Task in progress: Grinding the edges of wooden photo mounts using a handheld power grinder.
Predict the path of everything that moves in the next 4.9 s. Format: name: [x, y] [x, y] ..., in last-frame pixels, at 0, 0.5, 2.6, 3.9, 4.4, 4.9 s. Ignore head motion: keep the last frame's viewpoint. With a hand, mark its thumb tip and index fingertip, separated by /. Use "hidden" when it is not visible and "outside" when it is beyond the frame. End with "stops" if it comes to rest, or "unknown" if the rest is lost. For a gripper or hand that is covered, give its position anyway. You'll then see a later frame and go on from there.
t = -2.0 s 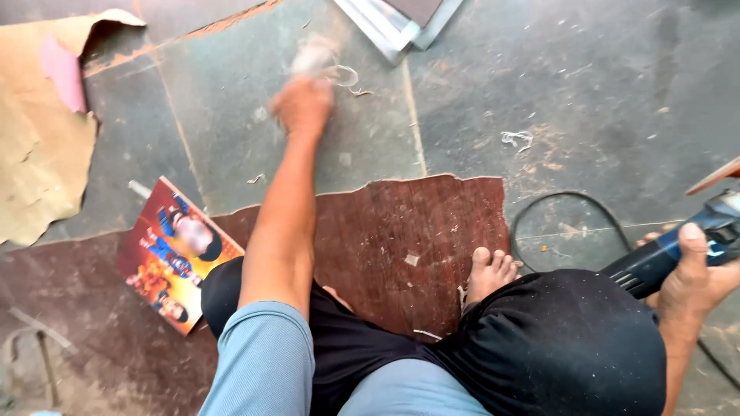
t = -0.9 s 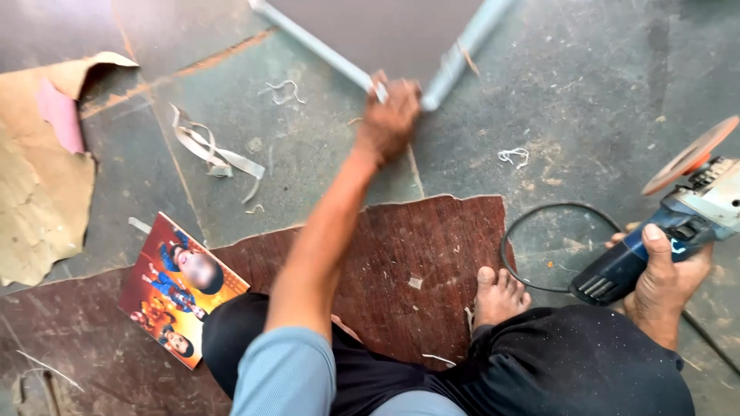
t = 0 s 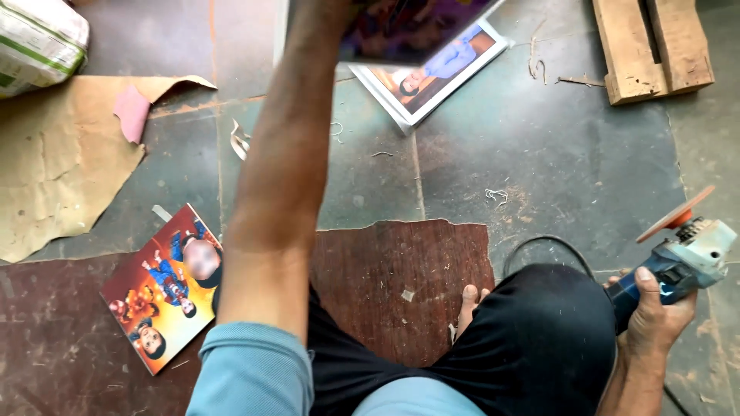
blue angle grinder with orange disc: [664, 274] [644, 290] hidden [484, 174] [508, 131] outside
wooden mount with purple-green photo and brown back: [399, 21] [408, 110] hidden hidden [364, 184] [400, 185]
left hand: [396, 28]/[394, 17] [283, 44]/[283, 43] unknown
right hand: [637, 274]/[660, 266] [612, 284]/[650, 271] unknown

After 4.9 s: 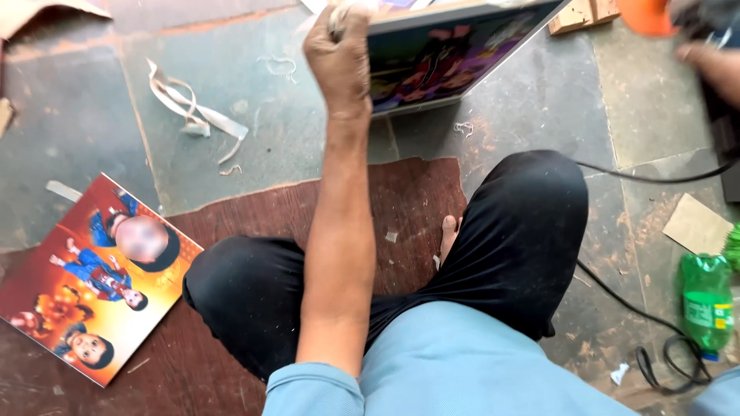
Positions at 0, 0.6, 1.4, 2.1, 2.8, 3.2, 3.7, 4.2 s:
blue angle grinder with orange disc: [711, 40] [604, 120] [587, 156] [638, 87] [433, 4] outside outside outside
wooden mount with purple-green photo and brown back: [445, 52] [479, 13] [425, 33] [426, 31] [402, 52] [406, 37] [431, 24] [413, 30]
left hand: [361, 9]/[363, 6] outside outside [345, 30]/[338, 19] [362, 31]/[354, 19] [355, 34]/[344, 24] [360, 44]/[344, 30] [357, 35]/[345, 24]
right hand: [682, 72]/[693, 68] [589, 126]/[606, 114] [576, 156]/[585, 150] [623, 94]/[627, 88] [438, 33]/outside outside outside outside

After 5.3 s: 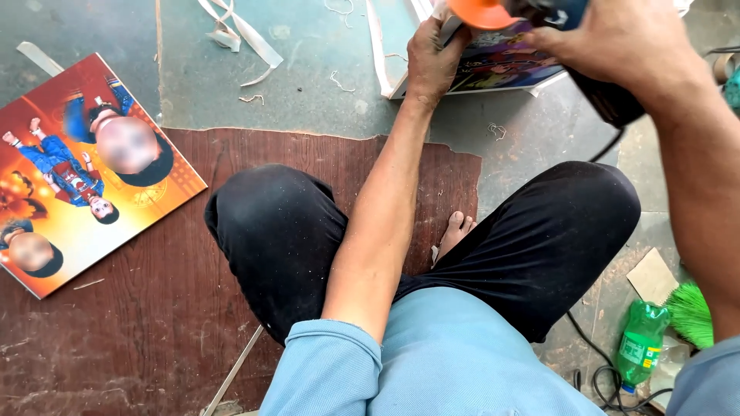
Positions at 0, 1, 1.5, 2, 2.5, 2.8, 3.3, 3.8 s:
blue angle grinder with orange disc: hidden [707, 113] [585, 178] [562, 211] [586, 221] [612, 229] [692, 104] outside
wooden mount with purple-green photo and brown back: [491, 55] [536, 21] [487, 8] [495, 38] [515, 46] [544, 6] outside outside
left hand: [473, 26]/[460, 16] outside outside outside [501, 13]/[505, 6] outside outside outside

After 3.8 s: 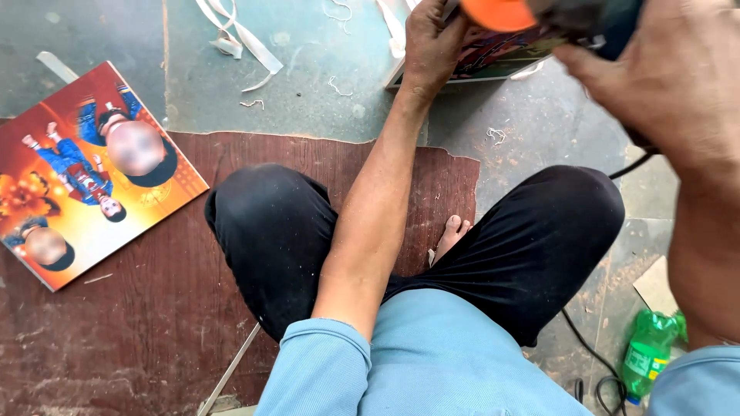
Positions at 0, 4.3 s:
blue angle grinder with orange disc: [590, 29] [574, 52]
left hand: [475, 5]/outside [453, 25]/[444, 30]
right hand: [569, 61]/outside [560, 69]/[598, 35]

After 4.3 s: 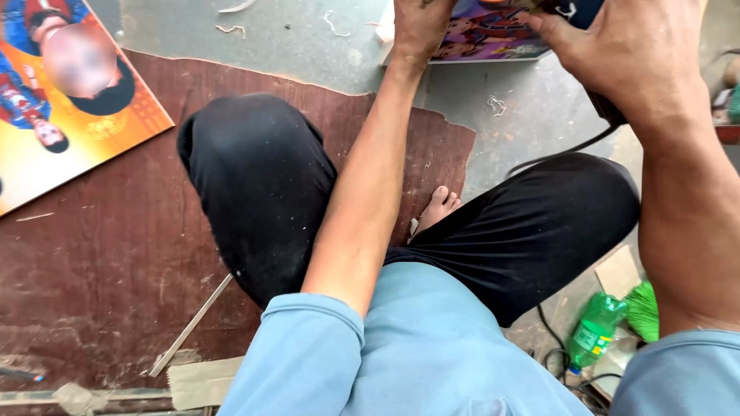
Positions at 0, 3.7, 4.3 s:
blue angle grinder with orange disc: [575, 21] [603, 271] [603, 106]
wooden mount with purple-green photo and brown back: [486, 29] hidden [519, 103]
right hand: [558, 37]/[601, 6] [598, 261]/[601, 261] [579, 120]/[640, 96]

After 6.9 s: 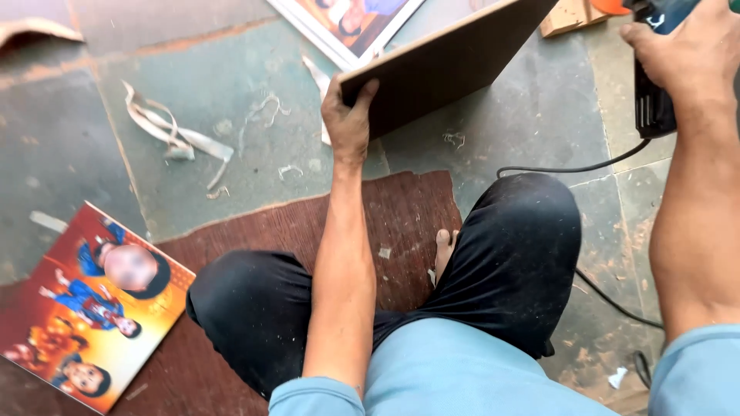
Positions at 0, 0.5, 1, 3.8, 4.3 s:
blue angle grinder with orange disc: [656, 35] [597, 183] [638, 128] hidden hidden
wooden mount with purple-green photo and brown back: [439, 67] [477, 80] [428, 71] [397, 57] outside
left hand: [377, 81]/[369, 75] [459, 69]/[457, 69] [376, 89]/[360, 86] [409, 12]/[397, 21] outside
right hand: [632, 42]/[702, 1] [584, 183]/[596, 169] [625, 129]/[639, 115] unknown

